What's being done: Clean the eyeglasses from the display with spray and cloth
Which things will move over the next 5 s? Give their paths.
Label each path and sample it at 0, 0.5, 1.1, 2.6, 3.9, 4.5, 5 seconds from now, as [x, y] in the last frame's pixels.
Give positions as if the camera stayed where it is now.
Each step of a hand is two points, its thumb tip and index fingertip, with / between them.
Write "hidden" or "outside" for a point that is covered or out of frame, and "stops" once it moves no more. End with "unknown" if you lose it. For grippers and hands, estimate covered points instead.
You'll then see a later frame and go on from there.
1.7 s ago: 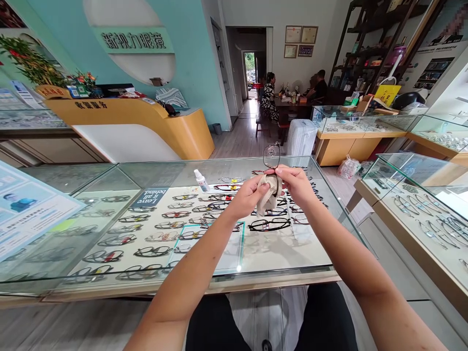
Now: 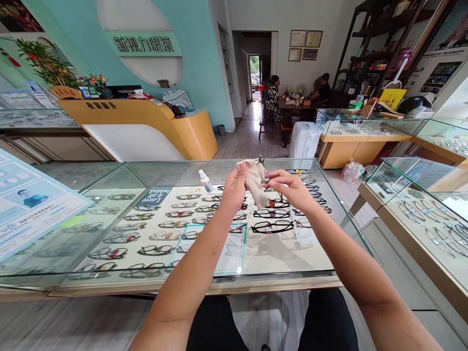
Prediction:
dark-framed eyeglasses: [264, 175] [264, 180] [264, 181] [265, 181] [273, 182] [292, 141] [265, 100]
left hand: [246, 163]/[255, 173] [268, 179]/[262, 175] [268, 178]/[261, 178] [266, 179]/[261, 178] [197, 203]/[193, 197] [287, 154]/[271, 103] [262, 130]/[217, 70]
right hand: [268, 182]/[263, 187] [266, 185]/[266, 194] [266, 185]/[266, 194] [266, 186]/[265, 196] [277, 177]/[272, 189] [297, 131]/[292, 156] [293, 123]/[312, 80]

